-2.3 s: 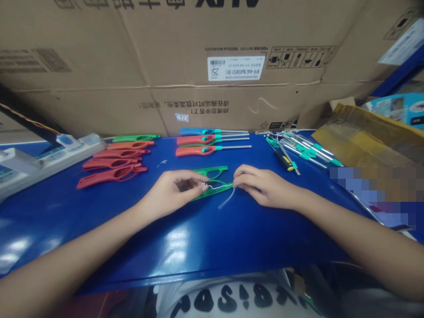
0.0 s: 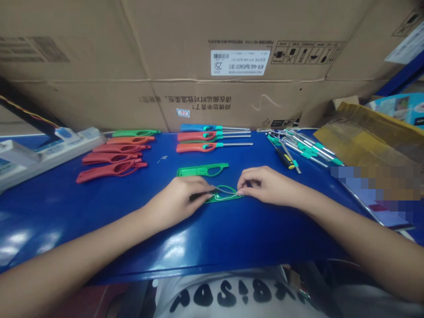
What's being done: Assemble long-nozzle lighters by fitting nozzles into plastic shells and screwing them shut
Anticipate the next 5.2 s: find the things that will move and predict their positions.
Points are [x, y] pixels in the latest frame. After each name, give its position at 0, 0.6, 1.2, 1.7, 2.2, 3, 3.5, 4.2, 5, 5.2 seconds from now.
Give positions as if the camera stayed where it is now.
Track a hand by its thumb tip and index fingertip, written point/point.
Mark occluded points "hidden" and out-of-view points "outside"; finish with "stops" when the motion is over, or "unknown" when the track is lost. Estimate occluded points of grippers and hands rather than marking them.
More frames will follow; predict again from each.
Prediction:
metal nozzle with teal tip and wires: hidden hidden hidden [265, 189] [267, 187] [267, 185] [267, 185] [263, 182] stops
left hand: [213, 195]/[221, 192] [209, 192]/[215, 194] [200, 204]/[214, 192] [208, 198]/[216, 188] [212, 199]/[223, 191] [218, 203]/[228, 190] [215, 202]/[228, 190] [214, 201]/[228, 195] [209, 202]/[225, 195] [207, 203]/[225, 195]
right hand: [237, 192]/[240, 194] [238, 193]/[240, 196] [239, 193]/[240, 195] [235, 200]/[233, 199] [235, 197]/[233, 195] [233, 188]/[233, 192] [238, 194]/[235, 194] [241, 200]/[246, 203] [241, 195]/[241, 193] [241, 196]/[240, 195]

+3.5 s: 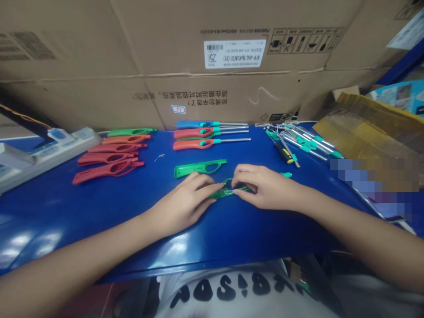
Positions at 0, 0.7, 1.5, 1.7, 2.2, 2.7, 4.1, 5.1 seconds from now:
small teal trigger: hidden hidden hidden hidden hidden hidden [255, 151] [225, 185]
left hand: [213, 199]/[226, 186] [212, 198]/[226, 191] [207, 199]/[223, 192] [205, 200]/[223, 192] [209, 199]/[225, 192] [208, 199]/[224, 192] [210, 194]/[218, 182] [212, 196]/[219, 185]
right hand: [236, 190]/[233, 191] [239, 196]/[244, 199] [239, 191]/[239, 190] [240, 192]/[239, 191] [240, 192]/[237, 192] [239, 183]/[237, 179] [263, 150]/[263, 152] [232, 186]/[234, 187]

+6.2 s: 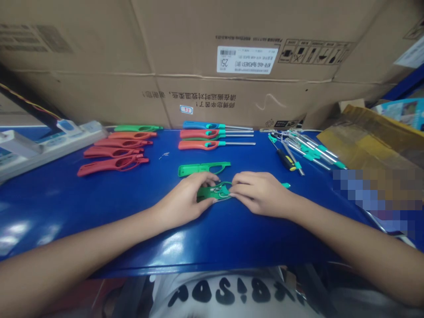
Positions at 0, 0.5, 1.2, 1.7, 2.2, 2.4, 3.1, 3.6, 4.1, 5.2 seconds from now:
clear gas cartridge: hidden hidden hidden hidden hidden hidden hidden [242, 161] [219, 183] [212, 181]
left hand: [216, 199]/[219, 183] [215, 199]/[222, 186] [220, 197]/[222, 188] [220, 193]/[216, 192] [219, 193]/[216, 192] [217, 190]/[220, 186] [202, 198]/[218, 183] [212, 186]/[221, 168] [217, 189]/[224, 186] [218, 186]/[222, 179]
right hand: [233, 193]/[232, 195] [233, 195]/[236, 194] [229, 197]/[229, 183] [234, 190]/[233, 177] [299, 152]/[296, 145] [302, 152]/[301, 145] [295, 145]/[298, 149] [250, 162]/[251, 162] [230, 191]/[231, 183] [234, 183]/[234, 180]

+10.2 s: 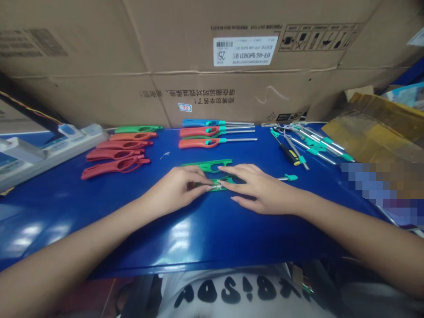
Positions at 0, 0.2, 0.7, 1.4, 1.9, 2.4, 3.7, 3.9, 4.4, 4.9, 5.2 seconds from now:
green lighter shell half (cover): [205, 165] [205, 165] [205, 165] [205, 165] [205, 165] [205, 165] [205, 165] [205, 165] [205, 167] [219, 176] [220, 179]
left hand: [212, 188]/[218, 186] [212, 188]/[216, 186] [213, 188]/[215, 186] [217, 196]/[226, 185] [221, 200]/[231, 188] [218, 200]/[232, 189] [218, 199]/[231, 186] [216, 194]/[229, 182] [193, 173]/[199, 166] [206, 176]/[212, 170] [209, 187]/[216, 174]
right hand: [235, 200]/[219, 187] [235, 199]/[219, 186] [244, 184]/[234, 182] [240, 185]/[239, 186] [239, 185]/[238, 187] [238, 185]/[238, 186] [244, 187]/[233, 182] [244, 182]/[232, 176] [245, 180]/[231, 174] [239, 181]/[230, 163] [239, 177]/[232, 169]

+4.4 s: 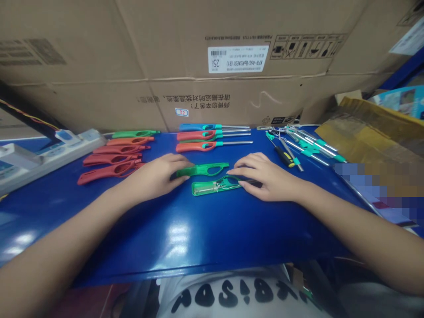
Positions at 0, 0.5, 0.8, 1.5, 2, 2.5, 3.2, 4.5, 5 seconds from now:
green lighter shell half (cover): [202, 170] [215, 178] [216, 181] [215, 183] [216, 181] [216, 181] [217, 182] stops
left hand: [190, 176]/[196, 169] [203, 179]/[209, 173] [206, 189]/[213, 177] [203, 193]/[211, 179] [204, 191]/[210, 180] [205, 192]/[211, 179] [206, 192]/[212, 180] [208, 189]/[208, 183] [214, 194]/[212, 188]
right hand: [241, 182]/[228, 176] [235, 183]/[226, 165] [236, 180]/[228, 172] [234, 186]/[226, 176] [233, 189]/[224, 173] [233, 188]/[226, 177] [234, 188]/[228, 177] [235, 188]/[235, 184] [233, 190]/[234, 184]

